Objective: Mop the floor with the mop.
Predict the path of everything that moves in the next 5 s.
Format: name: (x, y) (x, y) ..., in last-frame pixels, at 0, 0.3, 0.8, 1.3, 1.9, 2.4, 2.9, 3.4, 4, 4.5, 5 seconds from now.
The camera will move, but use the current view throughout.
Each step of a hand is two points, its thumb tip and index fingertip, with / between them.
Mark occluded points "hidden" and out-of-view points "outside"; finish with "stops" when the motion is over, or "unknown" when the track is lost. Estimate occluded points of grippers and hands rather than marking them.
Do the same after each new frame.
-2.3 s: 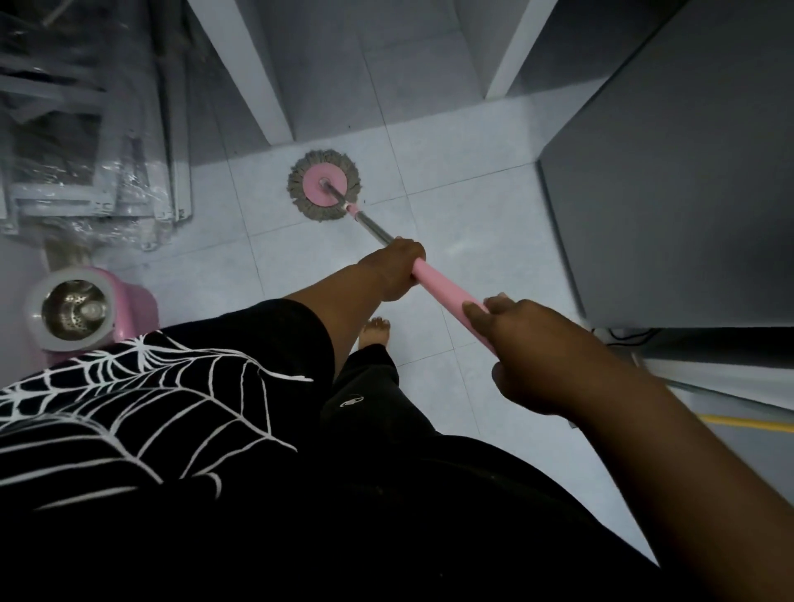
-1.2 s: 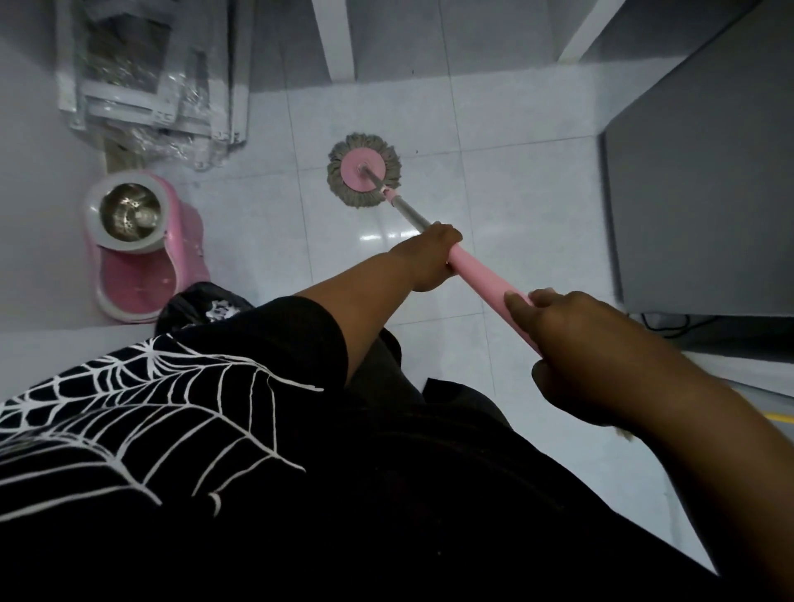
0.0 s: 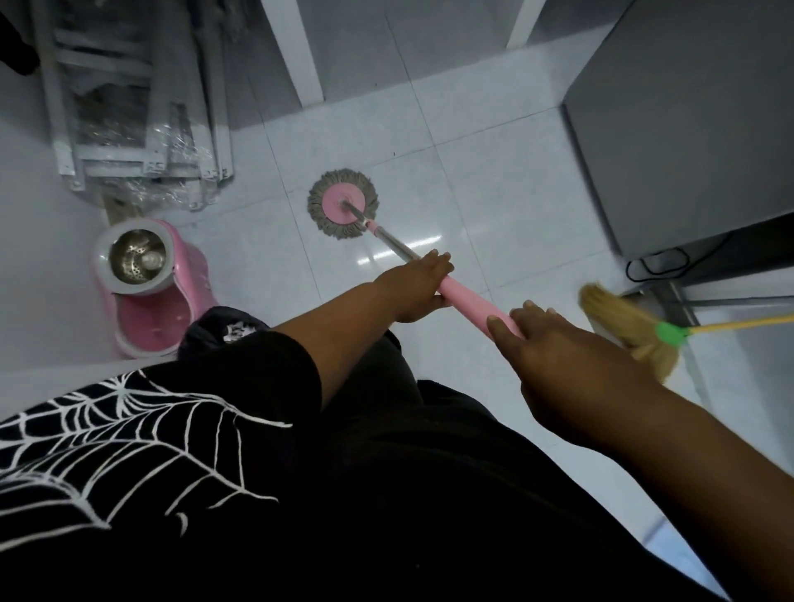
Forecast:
pink spin mop: (408, 256) (399, 274) (313, 163) (236, 63) (260, 118) (299, 289) (311, 338) (434, 329) (353, 264) (278, 185) (301, 290)
left hand: (448, 299)/(448, 262) (437, 317)/(436, 280) (358, 211)/(359, 183) (283, 122)/(285, 93) (307, 168)/(308, 139) (354, 309)/(346, 287) (373, 344)/(361, 320) (487, 346)/(478, 317) (399, 303)/(399, 277) (325, 236)/(328, 213) (351, 325)/(352, 302)
right hand: (529, 370)/(493, 312) (512, 394)/(473, 337) (397, 237)/(367, 198) (285, 100)/(277, 88) (325, 178)/(305, 148) (421, 354)/(383, 329) (455, 393)/(399, 369) (614, 446)/(547, 398) (447, 372)/(421, 326) (332, 279)/(323, 241) (374, 412)/(350, 365)

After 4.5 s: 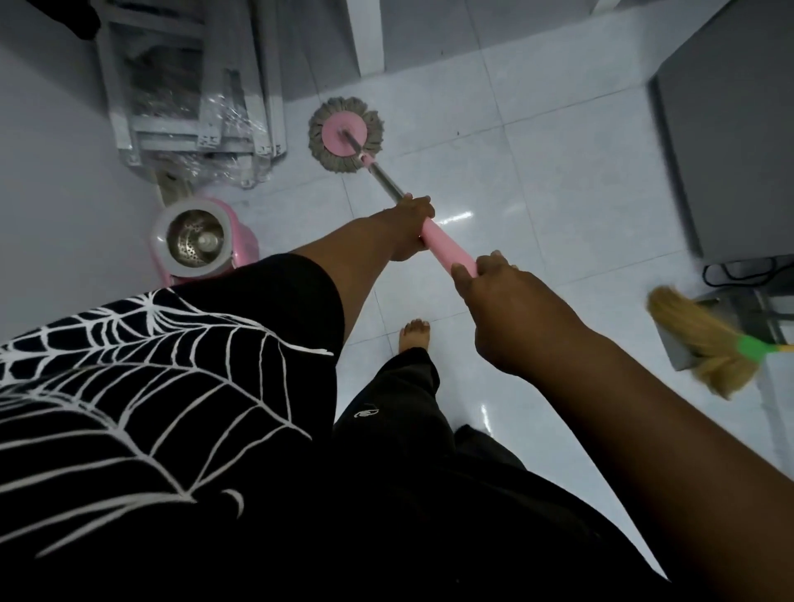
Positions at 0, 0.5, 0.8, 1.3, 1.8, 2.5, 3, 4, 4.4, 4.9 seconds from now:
pink spin mop: (396, 192) (423, 317) (437, 469) (437, 494) (397, 322) (483, 484) (506, 569) (504, 287) (530, 399) (573, 595)
left hand: (427, 245)/(429, 218) (458, 347)/(457, 321) (473, 487)/(473, 458) (483, 512)/(481, 482) (424, 356)/(427, 334) (509, 502)/(510, 479) (525, 580)/(529, 552) (494, 325)/(507, 295) (521, 427)/(533, 397) (559, 600)/(570, 578)
right hand: (475, 314)/(462, 268) (528, 473)/(497, 415) outside outside (466, 491)/(460, 431) outside outside (539, 449)/(544, 392) outside/(581, 541) outside

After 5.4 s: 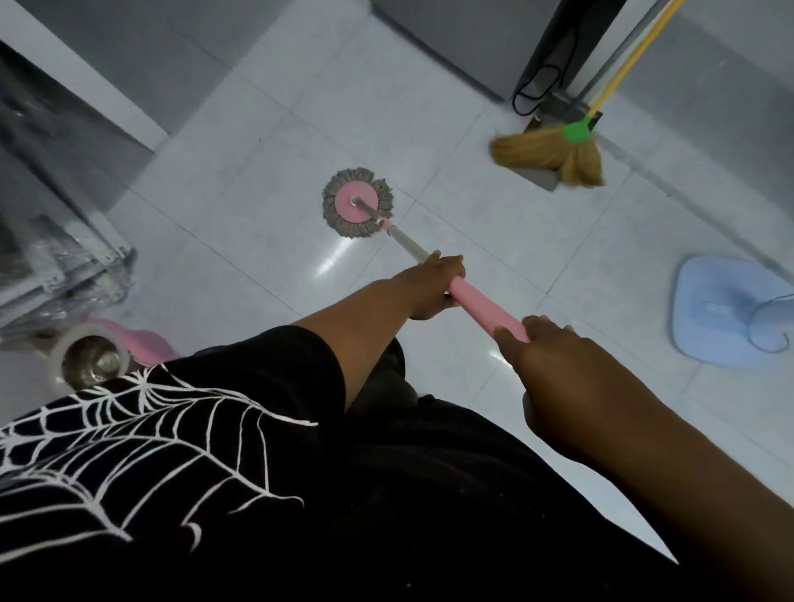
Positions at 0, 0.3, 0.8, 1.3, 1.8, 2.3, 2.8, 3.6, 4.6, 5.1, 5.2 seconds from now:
pink spin mop: (419, 253) (383, 139) (383, 101) (496, 206) (414, 281) (316, 273) (425, 220) (510, 341) (531, 388) (611, 389) (598, 400)
left hand: (456, 297)/(459, 275) (419, 195)/(421, 179) (410, 163)/(411, 144) (517, 248)/(510, 230) (454, 292)/(441, 276) (372, 275)/(355, 267) (465, 218)/(432, 206) (519, 303)/(497, 305) (537, 340)/(512, 341) (596, 332)/(574, 336) (583, 340)/(564, 345)
right hand: (529, 371)/(498, 320) (470, 209)/(449, 178) (460, 172)/(442, 140) (652, 282)/(608, 249) (588, 299)/(535, 297) (460, 240)/(403, 248) (604, 140)/(544, 158) (670, 238)/(616, 269) (695, 299)/(634, 321) (787, 281)/(730, 308) (768, 294)/(710, 321)

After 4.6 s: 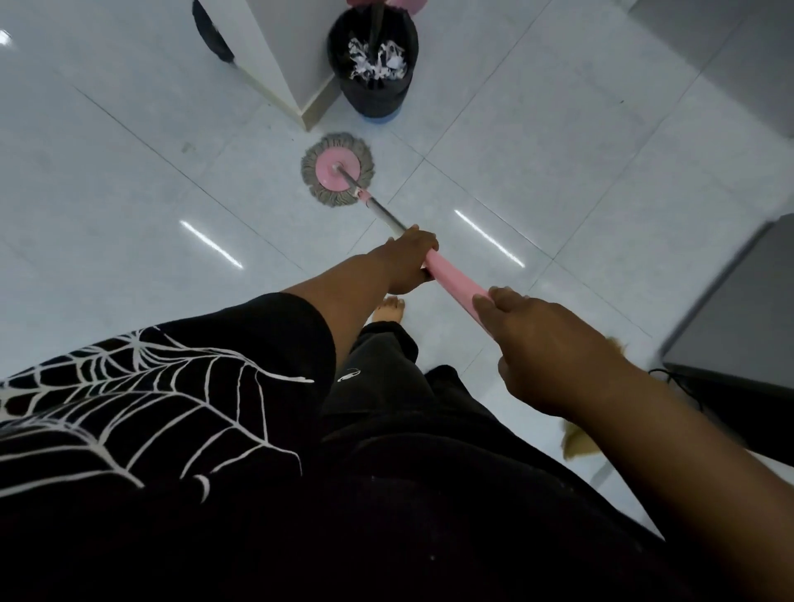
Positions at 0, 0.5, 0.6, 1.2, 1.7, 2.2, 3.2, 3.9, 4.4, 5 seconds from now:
pink spin mop: (398, 227) (398, 294) (387, 280) (248, 153) (264, 229) (420, 362) (462, 271) (495, 103) outside outside
left hand: (434, 273)/(433, 254) (443, 323)/(439, 304) (435, 309)/(430, 292) (308, 199)/(307, 183) (323, 261)/(318, 240) (472, 378)/(467, 357) (486, 319)/(492, 299) (508, 185)/(513, 169) (612, 37)/(608, 18) outside
right hand: (497, 348)/(475, 289) (521, 421)/(489, 374) (508, 399)/(476, 354) (323, 223)/(306, 190) (353, 306)/(325, 269) (561, 518)/(521, 464) (531, 421)/(518, 377) (570, 191)/(557, 167) outside outside

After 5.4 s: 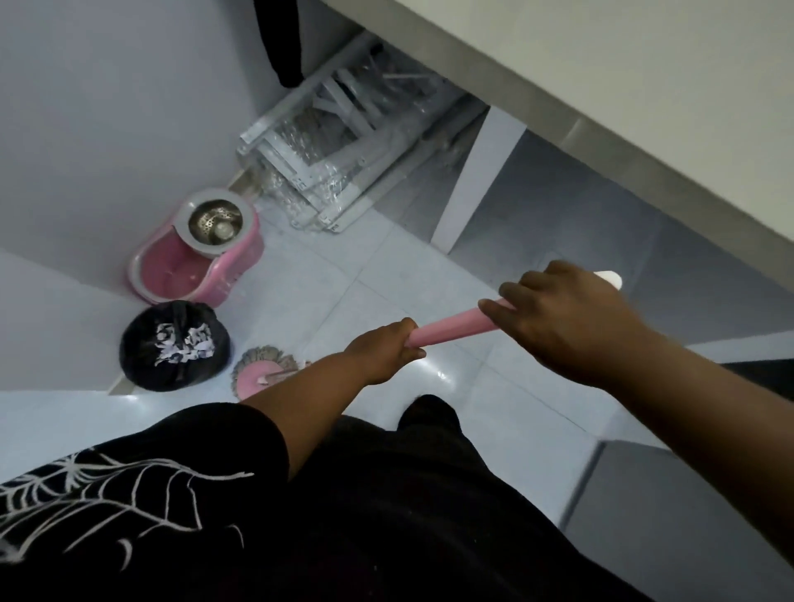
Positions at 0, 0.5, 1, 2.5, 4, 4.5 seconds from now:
pink spin mop: (385, 345) (330, 307) (275, 246) (184, 521) (281, 475) outside
left hand: (423, 349)/(407, 341) (376, 285)/(364, 281) (318, 236)/(304, 235) (219, 455)/(194, 471) (279, 418)/(267, 438) (286, 539)/(270, 558)
right hand: (523, 311)/(497, 293) (436, 200)/(415, 208) (347, 97)/(311, 136) (200, 373)/(173, 420) (246, 339)/(243, 384) (262, 479)/(252, 522)

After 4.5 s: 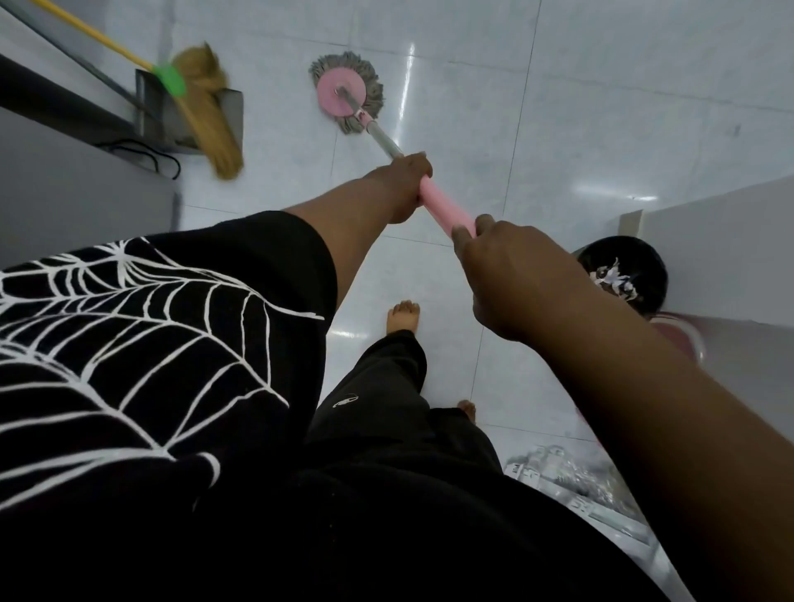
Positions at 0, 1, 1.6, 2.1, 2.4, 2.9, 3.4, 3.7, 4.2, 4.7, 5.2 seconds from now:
pink spin mop: (395, 151) (463, 417) (371, 267) (351, 224) (413, 291) (530, 412) (527, 347) (565, 299) (571, 133) (612, 118) (569, 160)
left hand: (417, 197)/(423, 174) (499, 412)/(496, 391) (415, 290)/(412, 267) (390, 255)/(390, 234) (445, 303)/(450, 284) (541, 401)/(549, 382) (543, 357)/(544, 341) (555, 284)/(556, 260) (552, 156)/(547, 130) (578, 144)/(572, 117) (554, 181)/(544, 156)
right hand: (476, 272)/(464, 225) outside/(585, 547) (497, 396)/(464, 343) (458, 345)/(435, 292) (549, 453)/(517, 404) outside/(626, 590) (666, 567)/(629, 487) outside outside unknown

